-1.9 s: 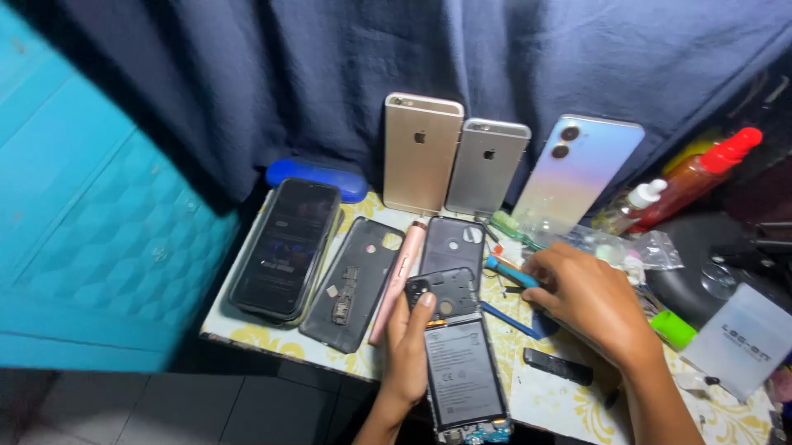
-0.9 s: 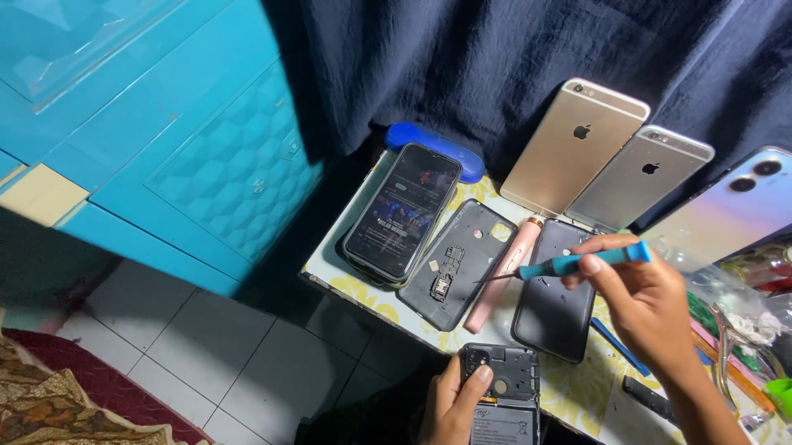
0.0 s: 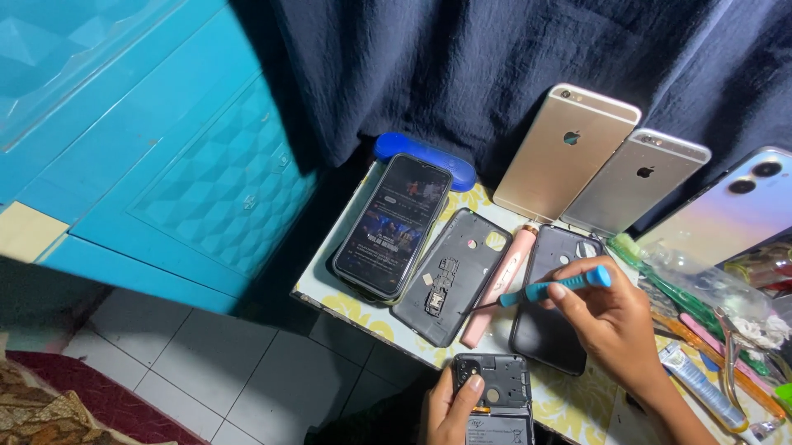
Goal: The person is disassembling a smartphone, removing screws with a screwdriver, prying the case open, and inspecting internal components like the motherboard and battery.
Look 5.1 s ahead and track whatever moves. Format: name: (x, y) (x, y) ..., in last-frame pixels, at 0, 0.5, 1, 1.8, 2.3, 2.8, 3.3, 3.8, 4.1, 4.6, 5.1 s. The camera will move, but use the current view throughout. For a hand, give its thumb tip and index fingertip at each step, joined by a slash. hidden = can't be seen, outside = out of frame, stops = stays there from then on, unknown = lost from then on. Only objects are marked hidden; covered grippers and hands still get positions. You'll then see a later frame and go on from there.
opened black smartphone with exposed battery: (499, 425) (499, 428) (499, 429) (487, 428) (489, 427) (488, 425) (489, 426) (487, 425) (491, 427) (557, 404) (557, 400)
blue precision screwdriver: (544, 289) (535, 291) (543, 283) (580, 255) (564, 273) (540, 286) (535, 291) (553, 269) (584, 256) (700, 264) (676, 275)
left hand: (474, 384)/(485, 381) (477, 385)/(488, 380) (475, 384)/(488, 379) (462, 376)/(479, 369) (464, 377)/(481, 371) (464, 377)/(482, 372) (465, 377)/(480, 375) (465, 376)/(482, 372) (468, 378)/(485, 379) (528, 340)/(541, 351) (528, 332)/(545, 337)
right hand: (553, 294)/(557, 280) (545, 297)/(546, 283) (553, 286)/(557, 274) (600, 261)/(610, 247) (580, 276)/(590, 264) (557, 291)/(561, 278) (549, 303)/(558, 285) (564, 273)/(577, 264) (609, 256)/(616, 250) (747, 244)/(747, 246) (708, 252)/(710, 251)

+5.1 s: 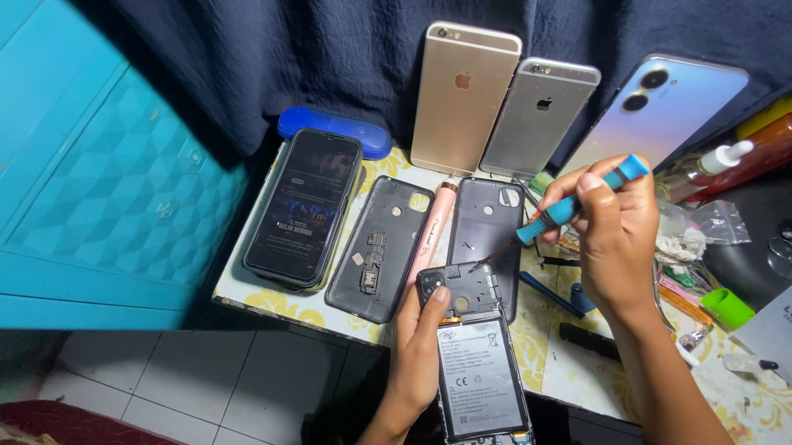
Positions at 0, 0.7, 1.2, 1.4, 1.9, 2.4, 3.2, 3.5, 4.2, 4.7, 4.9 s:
blue precision screwdriver: (566, 209) (556, 214) (552, 218) (553, 217) (556, 218) (555, 225) (554, 228) (556, 228) (548, 225) (564, 219) (564, 216)
right hand: (590, 180)/(593, 178) (579, 186)/(583, 181) (571, 189)/(576, 187) (573, 189)/(579, 189) (578, 188)/(584, 188) (576, 197)/(586, 197) (574, 201)/(588, 199) (578, 202)/(591, 199) (568, 202)/(581, 197) (590, 192)/(599, 192) (587, 185)/(594, 184)

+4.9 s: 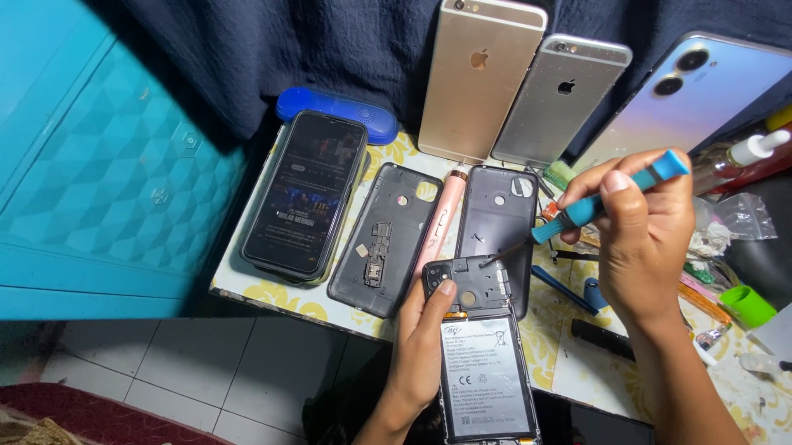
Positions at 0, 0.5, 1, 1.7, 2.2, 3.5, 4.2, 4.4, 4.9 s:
blue precision screwdriver: (588, 209) (580, 210) (576, 213) (572, 215) (577, 212) (583, 209) (583, 211) (583, 211) (575, 213)
right hand: (616, 176)/(624, 174) (610, 177)/(616, 179) (603, 183)/(610, 183) (599, 186)/(610, 186) (606, 180)/(613, 180) (614, 177)/(620, 177) (614, 182)/(623, 179) (612, 181)/(620, 178) (603, 182)/(613, 181)

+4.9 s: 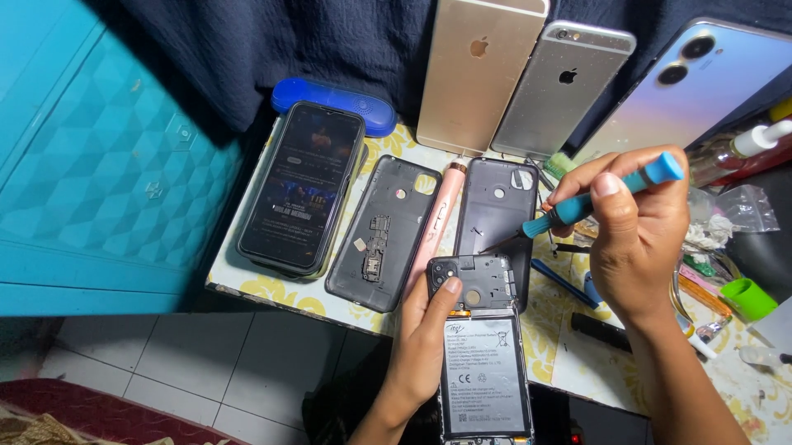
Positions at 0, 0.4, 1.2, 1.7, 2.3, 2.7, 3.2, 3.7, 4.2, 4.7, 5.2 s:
opened black smartphone with exposed battery: (480, 351) (477, 350) (474, 349) (482, 350) (486, 353) (485, 355) (482, 351) (435, 346) stops
blue precision screwdriver: (578, 208) (587, 205) (616, 202) (519, 244) (514, 248) (505, 246) (519, 227) (590, 183) (534, 197) (532, 198) (546, 193)
left hand: (453, 286)/(467, 295) (448, 284)/(463, 291) (445, 284)/(463, 288) (452, 284)/(467, 291) (456, 287)/(470, 292) (458, 288)/(473, 294) (451, 287)/(469, 282) (408, 276)/(435, 283) (404, 275)/(429, 276) stops
right hand: (607, 175)/(618, 174) (618, 172)/(625, 171) (647, 173)/(641, 165) (504, 266)/(492, 254) (507, 260)/(495, 256) (498, 265)/(494, 254) (502, 246)/(496, 244) (603, 153)/(590, 158) (529, 184)/(549, 178) (528, 185)/(546, 178) (546, 177)/(564, 170)

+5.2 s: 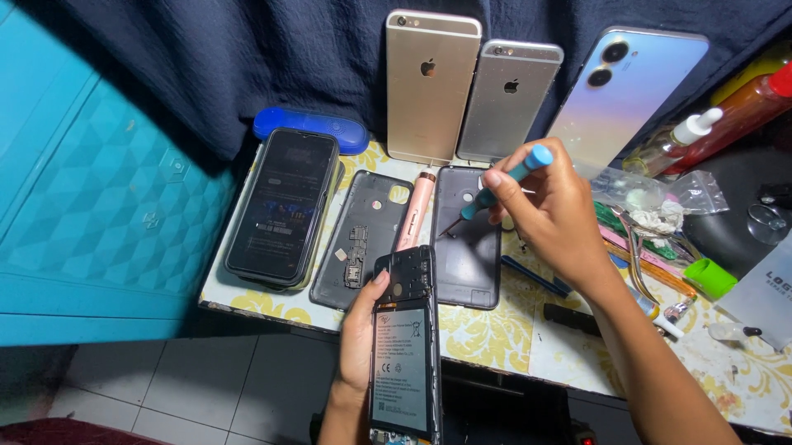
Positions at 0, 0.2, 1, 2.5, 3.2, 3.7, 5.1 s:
opened black smartphone with exposed battery: (403, 342) (413, 345) (439, 345) (439, 345) (456, 313) stops
blue precision screwdriver: (493, 194) (525, 177) (513, 192) (541, 215) (560, 303) (528, 311) (568, 263)
left hand: (381, 281)/(401, 282) (387, 282)/(406, 285) (409, 284)/(431, 274) (407, 283)/(432, 267) (426, 256)/(443, 262) (432, 257)/(442, 270) (429, 260)/(443, 273)
right hand: (491, 180)/(506, 173) (538, 147)/(548, 151) (521, 160)/(525, 167) (559, 192)/(586, 186) (532, 316)/(561, 285) (504, 320)/(531, 304) (556, 261)/(569, 244)

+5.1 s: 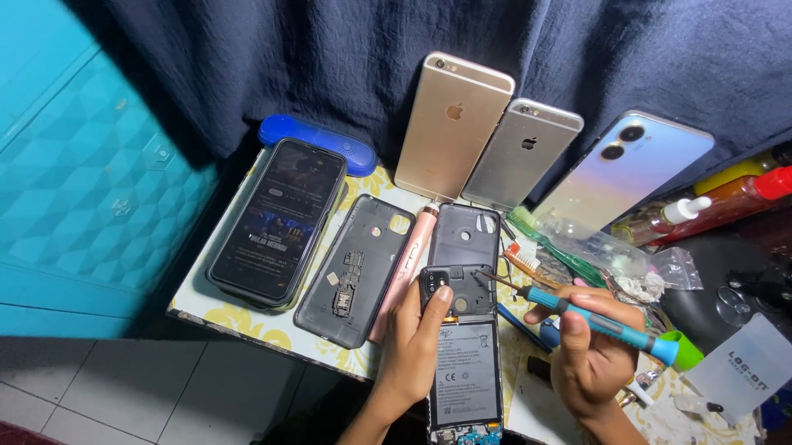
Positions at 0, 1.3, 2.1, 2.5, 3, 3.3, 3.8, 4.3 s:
blue precision screwdriver: (579, 316) (585, 310) (588, 314) (585, 317) (586, 317) (584, 319) (579, 284) (570, 267)
left hand: (442, 295)/(452, 308) (444, 297)/(455, 306) (444, 297)/(455, 304) (444, 297)/(454, 308) (446, 298)/(453, 311) (447, 296)/(452, 314) (451, 294)/(463, 301) (449, 296)/(463, 288)
right hand: (566, 313)/(582, 298) (577, 308)/(586, 294) (578, 307)/(588, 296) (572, 311)/(587, 299) (573, 312)/(587, 300) (566, 316)/(580, 302) (555, 304)/(622, 250) (574, 286)/(643, 268)

